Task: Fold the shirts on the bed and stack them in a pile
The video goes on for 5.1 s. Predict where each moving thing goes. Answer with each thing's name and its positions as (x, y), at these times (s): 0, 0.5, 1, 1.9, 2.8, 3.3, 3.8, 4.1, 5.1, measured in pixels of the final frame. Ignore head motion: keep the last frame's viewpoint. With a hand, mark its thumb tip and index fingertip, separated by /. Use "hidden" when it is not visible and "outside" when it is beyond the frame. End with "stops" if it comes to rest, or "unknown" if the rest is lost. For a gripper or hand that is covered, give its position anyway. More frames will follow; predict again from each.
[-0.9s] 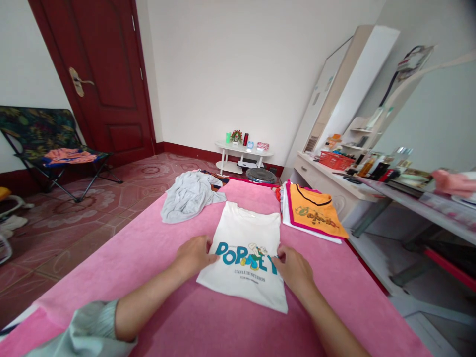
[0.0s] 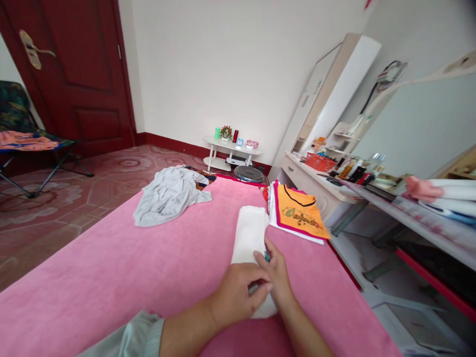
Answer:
white T-shirt with teal print: (250, 250) (314, 189) (307, 198) (298, 208) (296, 207) (298, 207) (296, 207) (299, 206) (308, 210)
left hand: (266, 285)/(271, 286) (241, 241)/(243, 235) (242, 241)/(242, 235) (242, 243)/(242, 235) (241, 247)/(243, 237) (240, 248)/(243, 238) (240, 248)/(243, 238) (239, 249)/(243, 240) (232, 239)/(237, 235)
right hand: (256, 251)/(259, 234) (316, 185)/(314, 173) unknown

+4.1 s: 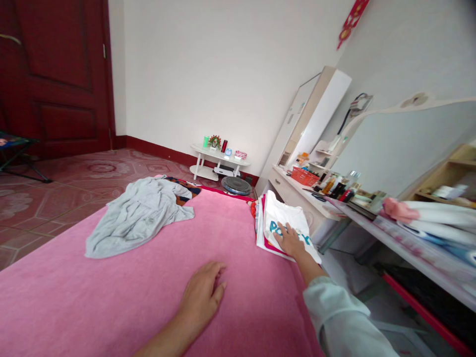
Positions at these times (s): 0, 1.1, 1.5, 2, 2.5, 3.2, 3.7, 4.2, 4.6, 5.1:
left hand: (222, 284)/(227, 271) (214, 272)/(220, 265) (244, 320)/(249, 323) outside outside outside outside outside outside outside
right hand: (277, 234)/(279, 225) (213, 272)/(207, 258) (250, 244)/(248, 240) (292, 233)/(291, 232) (332, 237)/(332, 237) (331, 239)/(331, 239) (451, 298)/(366, 262) (440, 300)/(339, 265) (321, 252)/(346, 276) (294, 232)/(296, 239)

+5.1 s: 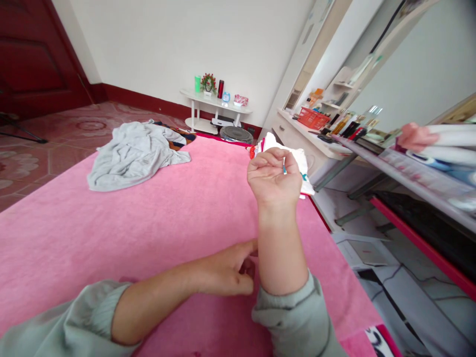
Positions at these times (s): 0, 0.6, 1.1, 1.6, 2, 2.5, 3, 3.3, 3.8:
light gray T-shirt: (134, 155) (134, 155) (134, 155) (134, 155) (134, 155) (134, 155) (141, 147) (144, 120) (219, 204)
left hand: (252, 297)/(277, 266) (267, 254)/(253, 281) (245, 223)/(246, 223) (247, 241)/(248, 238) (236, 226)/(244, 230) (220, 208)/(231, 203) (133, 175)/(133, 165) (126, 101)/(127, 112) (205, 195)/(207, 187)
right hand: (288, 153)/(288, 154) (268, 168)/(260, 169) (214, 186)/(216, 187) unknown

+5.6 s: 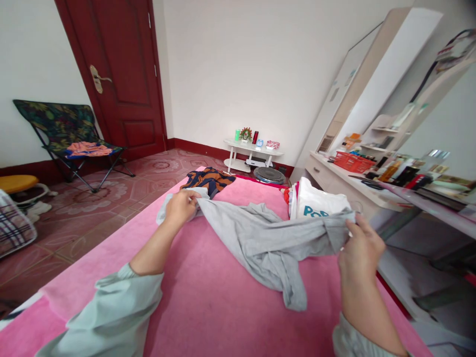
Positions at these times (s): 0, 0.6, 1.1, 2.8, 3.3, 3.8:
light gray T-shirt: (264, 238) (246, 228) (256, 222) (309, 267) (252, 222) (247, 231)
left hand: (194, 201)/(199, 198) (194, 202)/(197, 201) (202, 198)/(202, 198) (260, 321)/(265, 313) (188, 218)/(192, 219) (208, 228)/(217, 225)
right hand: (346, 219)/(354, 211) (279, 236)/(281, 237) (302, 218)/(298, 220) (371, 229)/(367, 220) (324, 231)/(320, 222) unknown

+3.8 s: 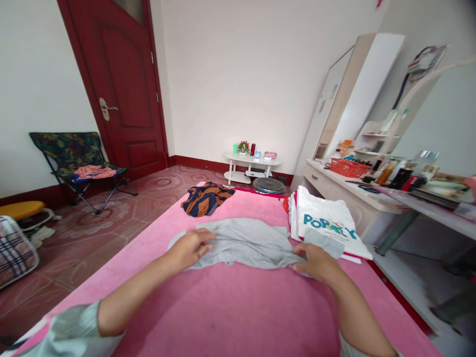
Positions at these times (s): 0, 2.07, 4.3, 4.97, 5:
light gray T-shirt: (245, 244) (233, 284) (238, 266) (235, 250) (235, 250)
left hand: (208, 243)/(217, 239) (155, 242)/(158, 245) (254, 290)/(262, 263) (268, 284)/(272, 256) (268, 285)/(272, 256)

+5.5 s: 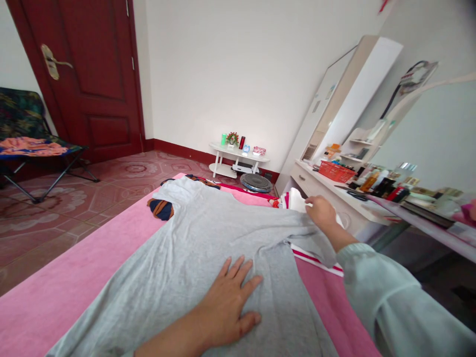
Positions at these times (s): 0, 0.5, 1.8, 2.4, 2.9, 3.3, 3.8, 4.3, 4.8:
light gray T-shirt: (216, 262) (210, 258) (225, 290) (223, 291) (218, 282) (219, 277) (214, 280) (210, 283) (224, 313)
left hand: (259, 326)/(264, 279) (246, 287)/(250, 266) outside outside outside/(291, 333) outside outside outside (266, 342)/(278, 317)
right hand: (311, 207)/(307, 203) (267, 215)/(265, 212) (316, 276)/(314, 282) (321, 279)/(322, 289) (311, 249)/(308, 244) (332, 228)/(330, 225) (271, 232)/(267, 220) (249, 234)/(251, 220) (316, 337)/(301, 330)

